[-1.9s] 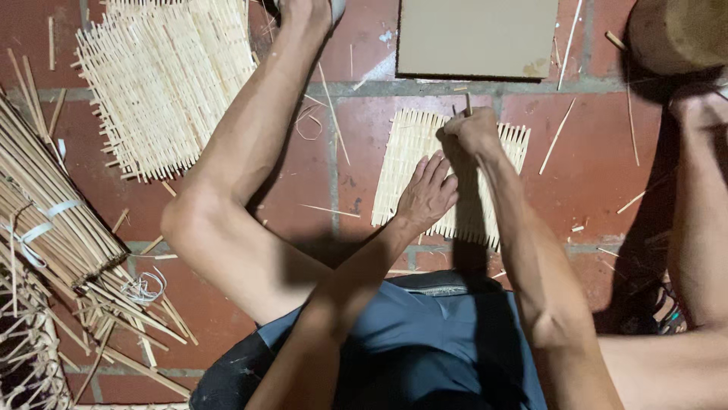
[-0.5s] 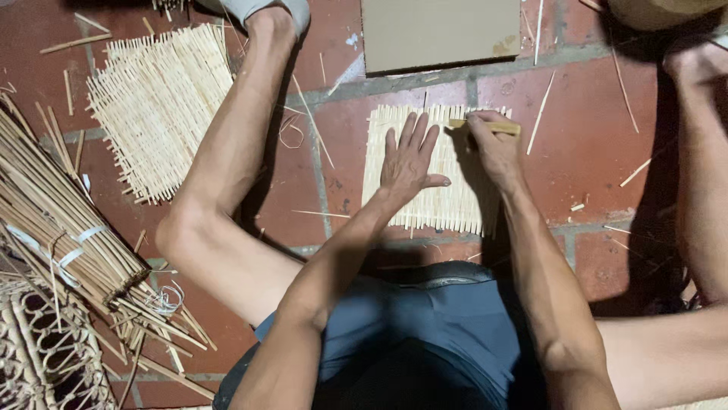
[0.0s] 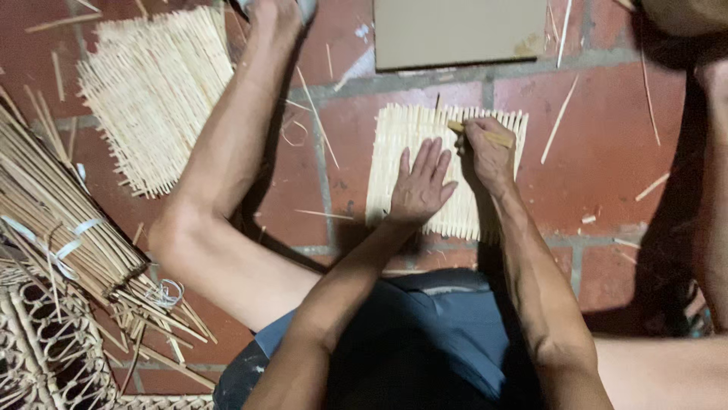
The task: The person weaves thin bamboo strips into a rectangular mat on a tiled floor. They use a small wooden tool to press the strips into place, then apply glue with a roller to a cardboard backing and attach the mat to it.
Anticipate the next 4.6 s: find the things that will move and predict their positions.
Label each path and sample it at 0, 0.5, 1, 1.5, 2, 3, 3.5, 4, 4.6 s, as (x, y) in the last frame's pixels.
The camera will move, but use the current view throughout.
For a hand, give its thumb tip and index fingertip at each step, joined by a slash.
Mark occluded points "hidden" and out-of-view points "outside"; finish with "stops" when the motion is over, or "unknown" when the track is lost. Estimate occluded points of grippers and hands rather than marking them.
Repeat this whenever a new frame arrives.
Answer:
small flat wooden tool: (479, 133) (454, 123) (535, 119) (436, 124) (432, 128) (511, 137) (583, 169) (583, 161) hidden
left hand: (455, 187)/(444, 152) (454, 182)/(440, 158) (459, 181)/(446, 143) (443, 189)/(430, 175) (443, 186)/(439, 155) (480, 197)/(471, 156) (421, 133)/(430, 118) (382, 125)/(392, 116) (424, 134)/(436, 109)
right hand: (470, 122)/(462, 124) (446, 114)/(440, 111) (527, 103)/(518, 105) (428, 117)/(423, 114) (422, 123)/(418, 123) (496, 129)/(488, 127) (559, 181)/(571, 190) (572, 172)/(576, 172) (564, 137)/(577, 118)

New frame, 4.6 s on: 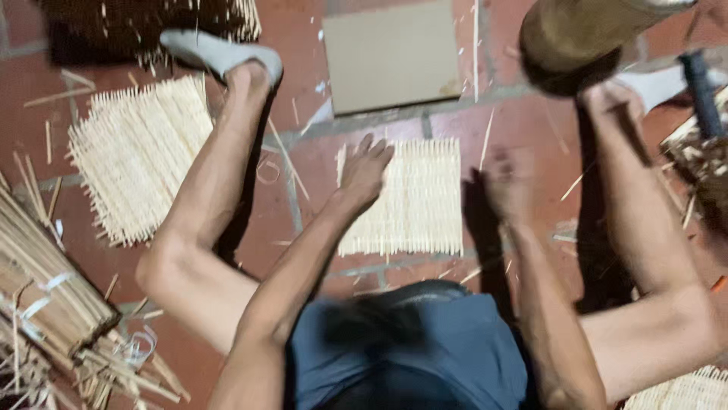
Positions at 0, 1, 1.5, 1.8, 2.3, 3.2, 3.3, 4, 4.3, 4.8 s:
glue roller with black handle: (698, 85) (682, 31) outside outside outside outside outside (469, 34) (384, 45) (427, 71)
left hand: (380, 169)/(388, 149) (526, 191)/(534, 159) (390, 204)/(383, 180) (391, 203)/(383, 179) (393, 197)/(386, 173) (398, 191)/(390, 168) (400, 190)/(391, 168) (403, 198)/(394, 175) stops
right hand: (490, 159)/(496, 143) (683, 114)/(698, 105) outside outside (703, 38)/(725, 39) (691, 9)/(680, 28) (658, 7)/(652, 18) (505, 31)/(508, 15) (435, 34)/(434, 27) (459, 88)/(463, 74)

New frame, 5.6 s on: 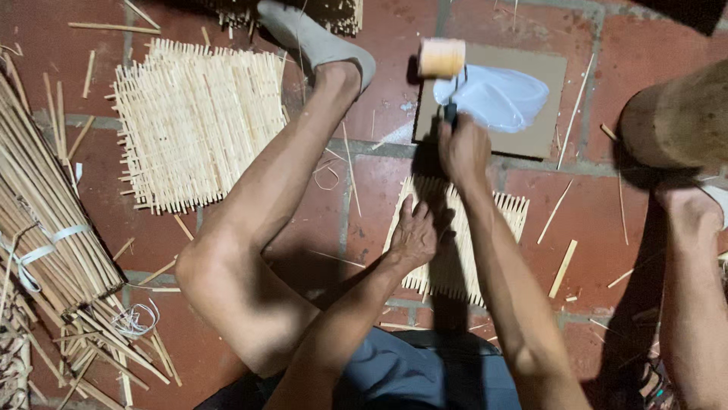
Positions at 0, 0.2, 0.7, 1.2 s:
glue roller with black handle: (449, 84) (447, 141) (504, 120) (536, 174)
left hand: (435, 232)/(434, 216) (444, 233)/(454, 207) (446, 237)/(444, 212) (444, 241)/(443, 218)
right hand: (445, 125)/(455, 122) (447, 180)/(456, 173) (563, 131)/(569, 130) (531, 218)/(541, 204)

